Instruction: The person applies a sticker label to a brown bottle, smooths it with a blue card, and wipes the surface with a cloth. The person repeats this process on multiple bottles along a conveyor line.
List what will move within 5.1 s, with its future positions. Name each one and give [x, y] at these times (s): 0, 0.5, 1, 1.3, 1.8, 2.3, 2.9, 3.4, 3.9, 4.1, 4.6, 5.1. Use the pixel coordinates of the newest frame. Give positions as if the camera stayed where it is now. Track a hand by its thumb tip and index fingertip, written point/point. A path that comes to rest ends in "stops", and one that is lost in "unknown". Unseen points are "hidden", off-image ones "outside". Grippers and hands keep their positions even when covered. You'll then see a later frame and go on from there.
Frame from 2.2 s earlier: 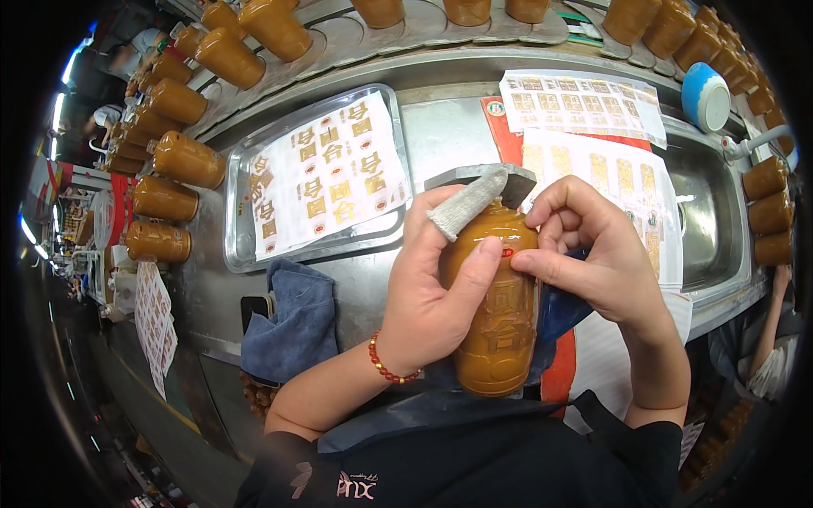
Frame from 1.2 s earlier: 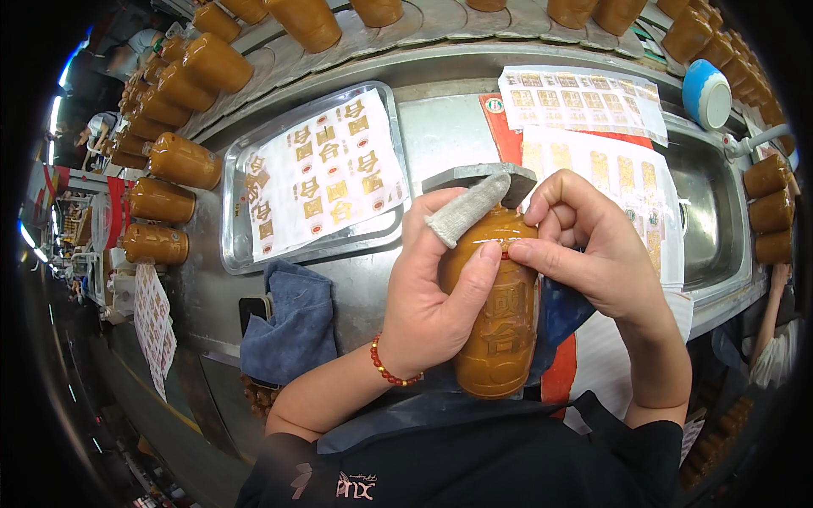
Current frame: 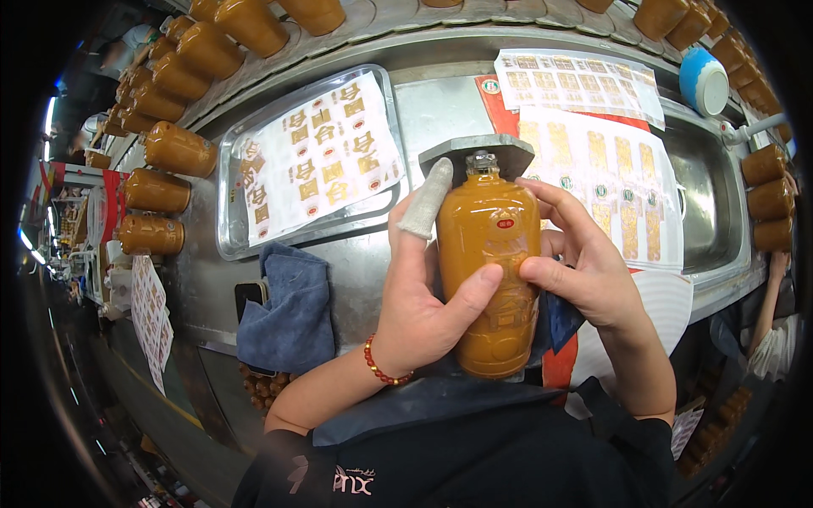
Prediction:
blue plastic card: [565, 319] [567, 309] [568, 304] [572, 301] [568, 303] [571, 309] [575, 305] [573, 306] [572, 315] stops
left hand: [490, 269]/[443, 177] [481, 245]/[454, 172] [490, 248]/[462, 169] [492, 258]/[458, 170] [491, 262]/[458, 173] [498, 281]/[445, 179] [493, 267]/[446, 173] [494, 262]/[454, 174] [487, 269]/[443, 177] [497, 280]/[446, 177] [485, 275]/[435, 174] [501, 282]/[443, 179]
right hand: [518, 265]/[519, 187] [520, 247]/[513, 184] [516, 252]/[511, 181] [520, 251]/[509, 181] [519, 254]/[509, 182] [524, 266]/[513, 181] [522, 260]/[514, 179] [521, 257]/[507, 183] [521, 275]/[513, 182] [520, 275]/[513, 182] [526, 262]/[512, 184] [516, 284]/[513, 186]

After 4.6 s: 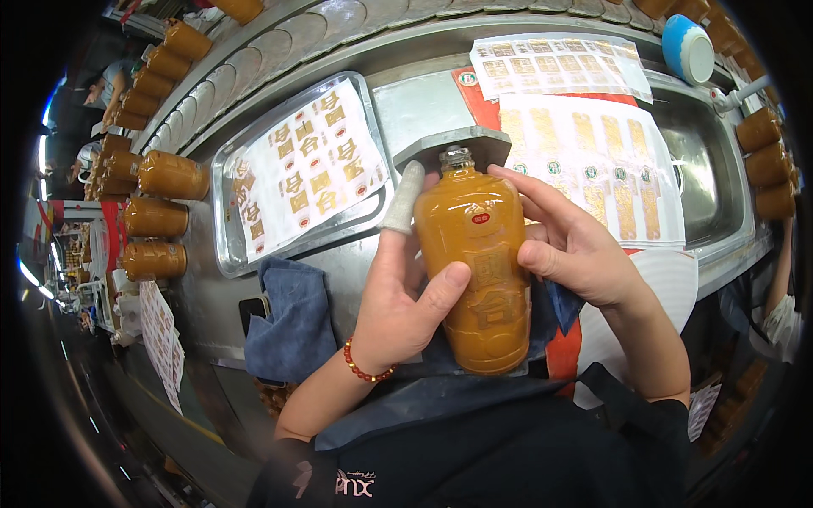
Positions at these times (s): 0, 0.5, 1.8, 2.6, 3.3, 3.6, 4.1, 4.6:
blue plastic card: [564, 302] [562, 306] [560, 305] [560, 335] stops
left hand: [469, 271]/[413, 175] [486, 277]/[421, 179] [478, 263]/[421, 180] [488, 308]/[431, 208] [492, 306]/[439, 210] [489, 304]/[439, 214] [480, 293]/[430, 205] [483, 300]/[446, 223]
right hand: [509, 255]/[492, 175] [503, 277]/[494, 177] [504, 259]/[496, 179] [509, 302]/[511, 193] [507, 309]/[508, 200] [512, 291]/[510, 196] stops

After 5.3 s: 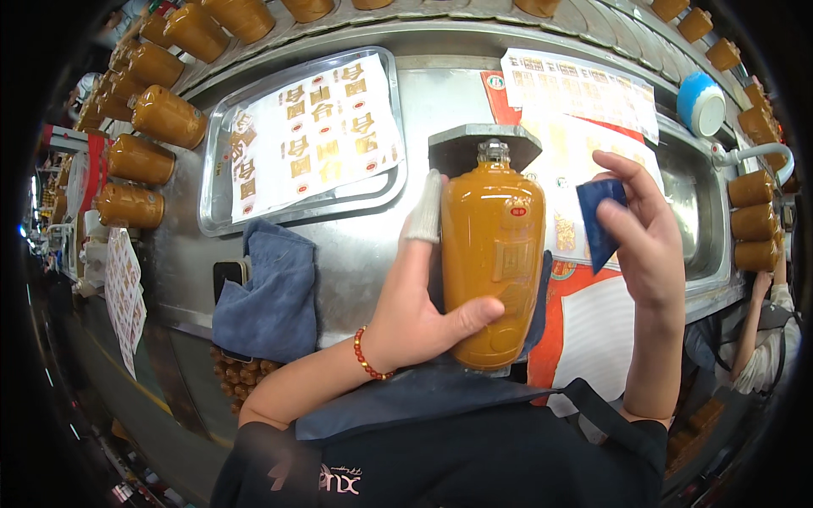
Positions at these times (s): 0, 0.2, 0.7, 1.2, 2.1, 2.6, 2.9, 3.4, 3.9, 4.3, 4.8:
blue plastic card: [603, 222] [583, 229] [551, 188] [574, 211] [595, 234] [578, 272] [574, 278] [525, 349] [537, 325] [562, 304] [532, 324]
left hand: [497, 304]/[447, 195] [498, 321]/[438, 190] [499, 329]/[444, 200] [491, 379]/[456, 240] [487, 382]/[443, 229] [494, 296]/[433, 181] [491, 344]/[425, 205] [495, 377]/[451, 224] [498, 375]/[451, 225] unknown
right hand: [608, 199]/[595, 155] [576, 242]/[573, 189] [549, 207]/[539, 169] [564, 261]/[547, 227] [583, 253]/[593, 227] [566, 283]/[585, 250] [560, 279]/[573, 258] [536, 368]/[518, 352] [546, 347]/[533, 328] [556, 318]/[553, 304] [558, 326]/[539, 304]

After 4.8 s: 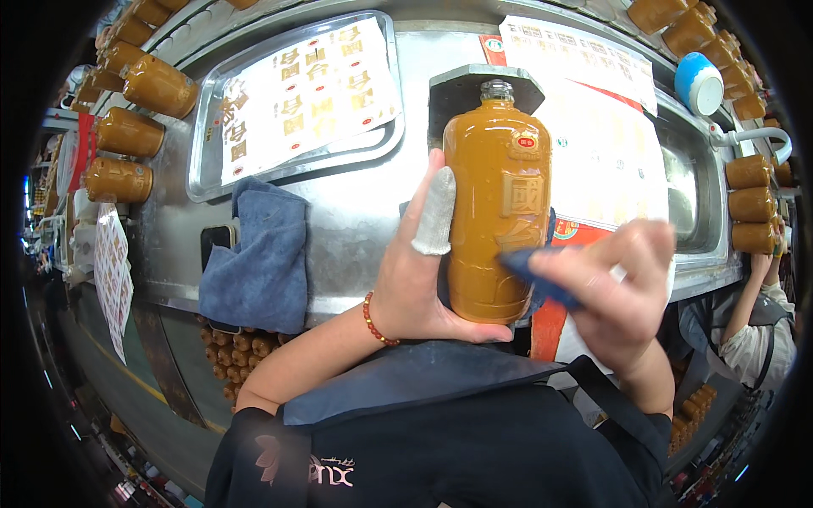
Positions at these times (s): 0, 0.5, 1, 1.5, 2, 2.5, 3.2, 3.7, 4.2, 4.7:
blue plastic card: [542, 274] [574, 214] [581, 177] [555, 220] [547, 244] [563, 157] [525, 264] [584, 217] [661, 259] [679, 196]
blue-grey wiping cloth: [258, 260] [258, 260] [258, 260] [258, 260] [258, 260] [258, 260] [258, 260] [267, 261] [498, 206] [511, 214]
left hand: [502, 335]/[452, 169] [506, 336]/[455, 167] [507, 337]/[457, 168] [505, 337]/[460, 174] [501, 338]/[453, 174] [499, 341]/[452, 174] [417, 320]/[344, 199] [271, 277]/[252, 249] [509, 306]/[537, 263] [512, 338]/[505, 282]
right hand: [569, 278]/[551, 249] [570, 231]/[558, 206] [577, 205]/[557, 169] [563, 243]/[542, 206] [569, 255]/[548, 218] [559, 176]/[548, 143] [539, 286]/[516, 278] [567, 226]/[573, 215] [667, 249]/[669, 232] [678, 141]/[668, 169]

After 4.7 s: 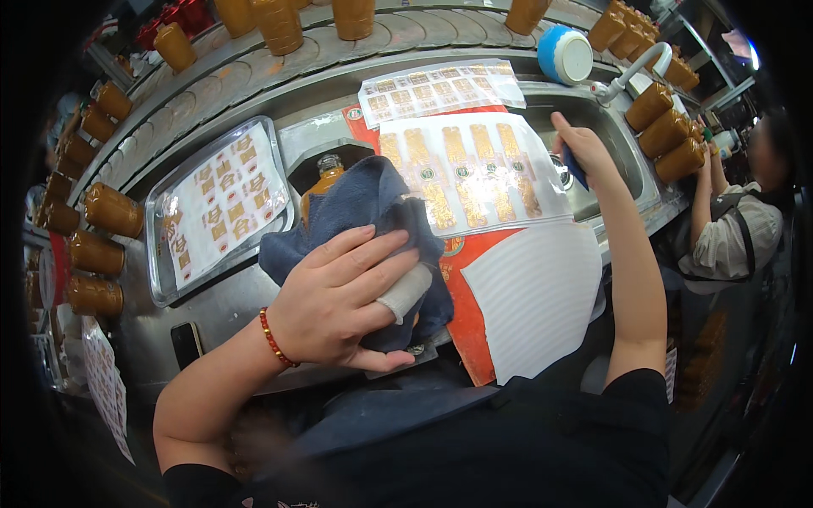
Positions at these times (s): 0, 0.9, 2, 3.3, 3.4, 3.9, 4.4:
blue plastic card: [573, 164] [553, 129] [492, 350] [475, 326] [473, 324] [482, 319] [458, 337]
blue-grey wiping cloth: [362, 248] [189, 348] [194, 354] stops
gold label strip with green emblem: [521, 166] [527, 138] [396, 327] [393, 304] [394, 304] [397, 303] [403, 302]
left hand: [412, 347]/[385, 302] [202, 341]/[178, 323] [356, 350]/[354, 325] [338, 322]/[319, 282] [340, 321]/[319, 281] [334, 307]/[304, 256] [354, 307]/[325, 255]
right hand: [549, 116]/[553, 147] [534, 102]/[537, 103] [465, 307]/[472, 299] [445, 277]/[450, 274] [443, 276]/[447, 272] [439, 276]/[441, 238] [409, 310]/[410, 247]

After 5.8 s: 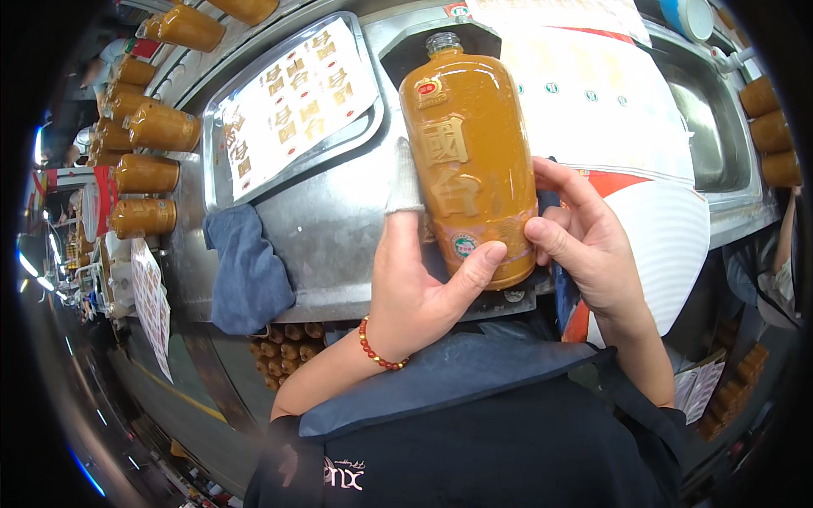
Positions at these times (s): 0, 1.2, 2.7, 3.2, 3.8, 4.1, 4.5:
blue plastic card: [565, 295] [542, 228] [580, 208] [598, 214] [618, 147] [616, 244] [581, 251]
gold label strip with green emblem: [465, 245] [453, 247] [455, 253] [463, 252] [477, 250] [532, 240] [546, 234]
left hand: [500, 251]/[444, 171] [485, 240]/[433, 160] [489, 291]/[431, 164] [488, 284]/[422, 153] [492, 271]/[434, 156] [497, 270]/[453, 165] [511, 280]/[448, 153]
right hand: [527, 225]/[523, 165] [552, 219]/[549, 169] [580, 184]/[571, 168] [565, 228]/[564, 202] [601, 181]/[592, 150] [602, 242]/[605, 220] [573, 242]/[572, 222]

